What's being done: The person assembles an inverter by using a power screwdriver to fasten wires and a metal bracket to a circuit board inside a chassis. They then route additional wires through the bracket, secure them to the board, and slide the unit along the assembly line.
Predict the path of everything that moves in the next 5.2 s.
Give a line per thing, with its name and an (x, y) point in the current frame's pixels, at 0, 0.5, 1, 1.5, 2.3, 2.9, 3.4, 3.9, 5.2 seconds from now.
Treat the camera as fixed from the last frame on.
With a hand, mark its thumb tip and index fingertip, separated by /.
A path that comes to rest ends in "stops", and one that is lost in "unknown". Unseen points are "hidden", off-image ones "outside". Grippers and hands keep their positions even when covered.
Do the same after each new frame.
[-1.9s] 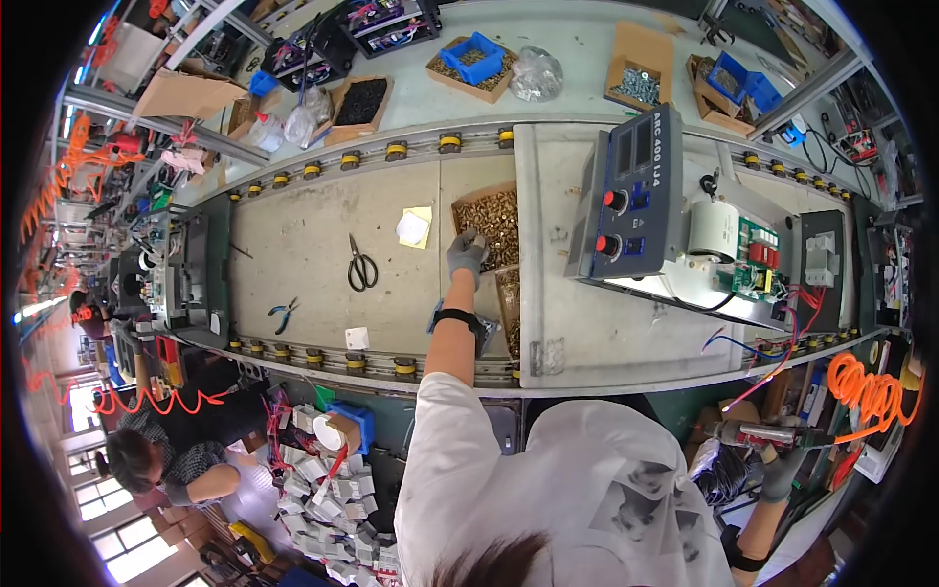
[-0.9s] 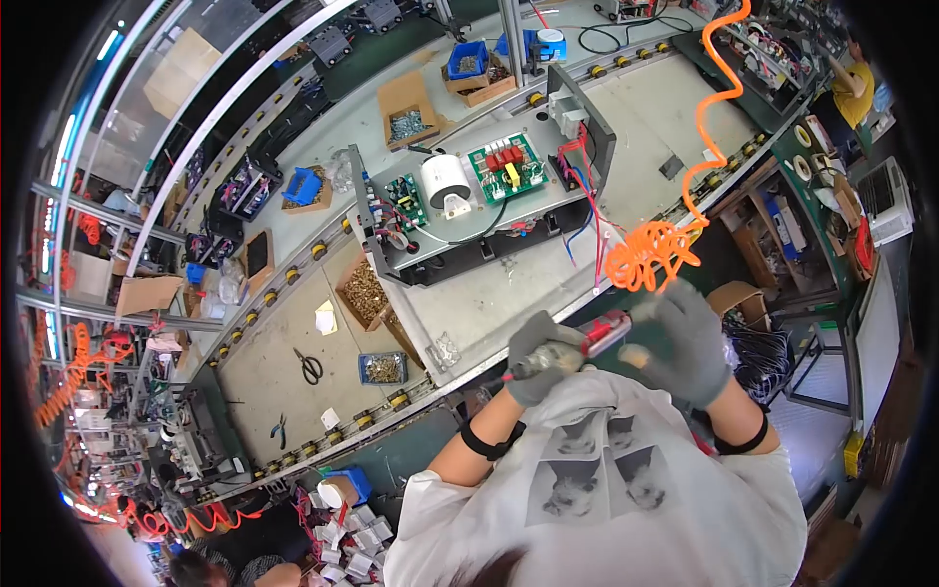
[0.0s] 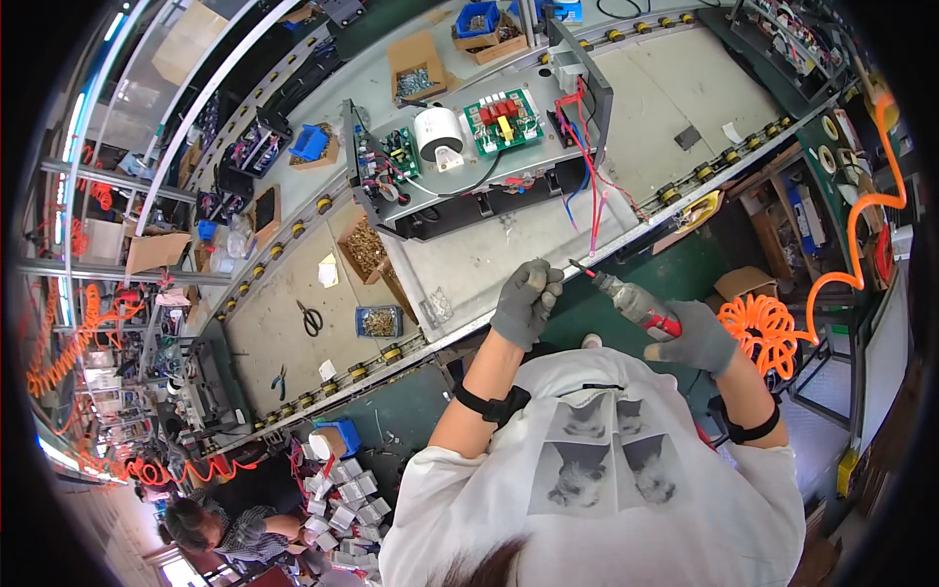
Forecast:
red and grey power screwdriver: (638, 305) (620, 313) (622, 318) (671, 290) (560, 293) (535, 292) (478, 211) (476, 211) (465, 210)
red wire: (594, 191) (594, 191) (594, 191) (595, 181) (542, 180) (543, 179) (518, 137) stops
brass screw: hidden (556, 280) (565, 285) (633, 226) (503, 245) (491, 236) (453, 167) (447, 160) hidden
left hand: (537, 268)/(546, 262) (536, 269)/(558, 271) (560, 277)/(564, 261) (591, 249)/(584, 225) (480, 219)/(499, 226) (475, 219)/(495, 219) (449, 166)/(457, 168) (450, 150)/(422, 108) (439, 130)/(430, 122)
right hand: (652, 355)/(663, 328) (637, 363)/(648, 332) (637, 366)/(651, 337) (664, 335)/(676, 326) (565, 347)/(585, 325) (521, 331)/(548, 325) (463, 238)/(484, 247) (458, 239)/(485, 247) (444, 236)/(468, 234)

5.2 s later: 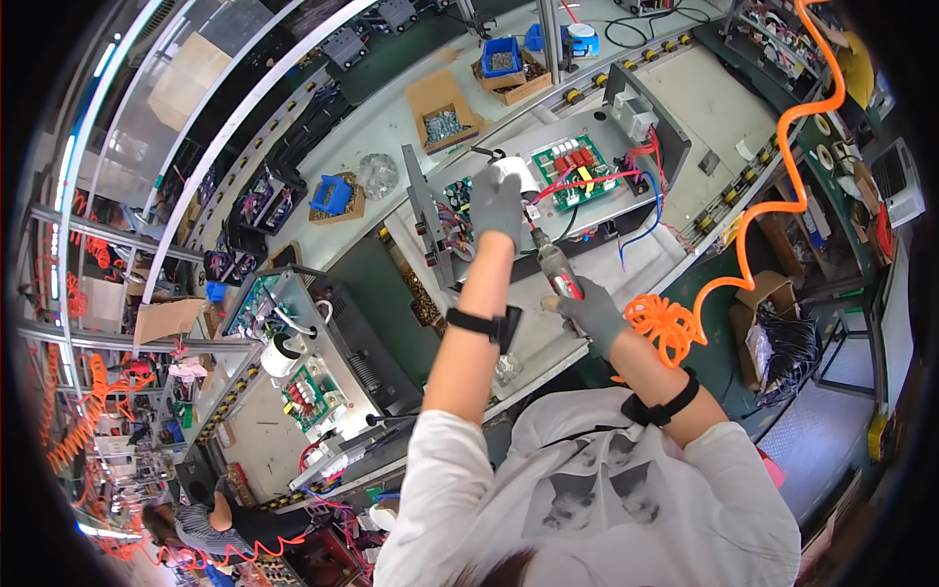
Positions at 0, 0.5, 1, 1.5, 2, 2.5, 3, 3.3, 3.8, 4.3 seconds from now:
red and grey power screwdriver: (556, 269) (582, 326) (596, 337) (590, 331) (631, 306) (684, 242) (687, 228) (688, 225) (695, 214) (711, 139)
blue wire: (656, 216) (656, 216) (656, 216) (656, 216) (656, 216) (656, 216) (656, 216) (656, 216) (641, 219) (616, 257)
brass screw: hidden hidden (538, 313) (530, 310) (566, 286) (621, 236) (637, 234) (637, 233) (645, 178) (649, 128)
left hand: (517, 183)/(500, 173) (502, 296)/(512, 292) (512, 299)/(530, 296) (511, 302)/(526, 296) (552, 275)/(561, 272) (608, 229)/(619, 233) (623, 233)/(625, 227) (630, 234)/(632, 228) (603, 242)/(632, 260) (591, 277)/(584, 277)
right hand: (543, 299)/(556, 292) (583, 362)/(593, 339) (611, 380)/(619, 343) (606, 373)/(616, 335) (651, 347)/(650, 308) (717, 270)/(698, 238) (722, 249)/(698, 224) (725, 242)/(696, 224) (729, 232)/(699, 210) (740, 167)/(717, 135)

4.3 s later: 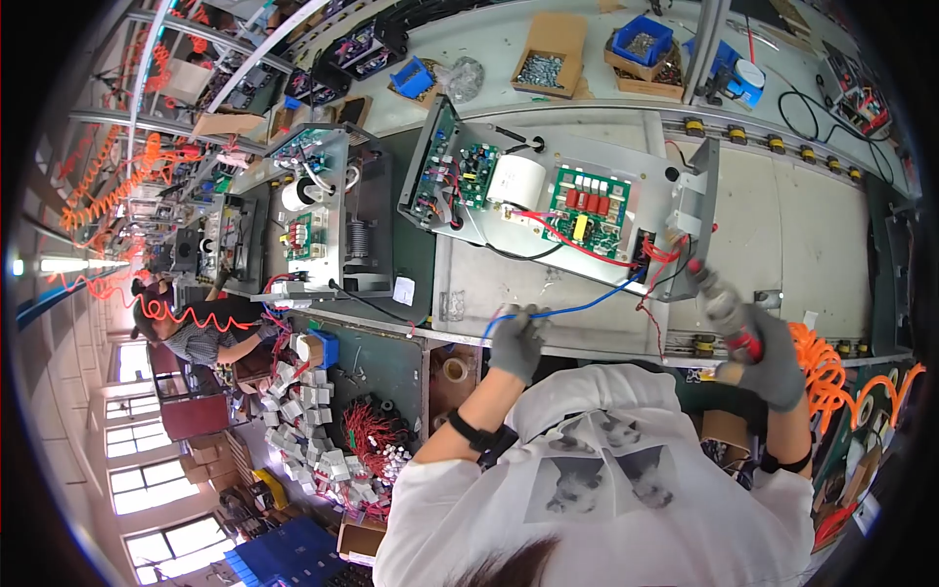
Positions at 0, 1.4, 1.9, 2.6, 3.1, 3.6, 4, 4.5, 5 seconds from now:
red and grey power screwdriver: (726, 311) (644, 281) (683, 216) (650, 195) (642, 192) (635, 180) (633, 171) (633, 168) (658, 176)
blue wire: (572, 308) (413, 265) (572, 190) (468, 222) (473, 239) (479, 243) (486, 255) (492, 261) (560, 197)
brass screw: (675, 239) (571, 223) (602, 159) (579, 166) (573, 164) (570, 156) (568, 157) (567, 156) hidden
left hand: (527, 309)/(524, 303) (434, 172)/(438, 174) (573, 193)/(561, 204) (562, 212)/(551, 219) (566, 214)/(558, 202) (559, 221)/(554, 190) (565, 231)/(557, 208) (571, 230)/(562, 215) (535, 228)/(537, 209)
right hand: (719, 367)/(739, 314) (661, 333)/(651, 293) (700, 265)/(697, 227) (677, 233)/(671, 192) (665, 230)/(662, 193) (660, 215)/(655, 181) (656, 201)/(653, 162) (656, 197)/(652, 160) (679, 207)/(679, 167)

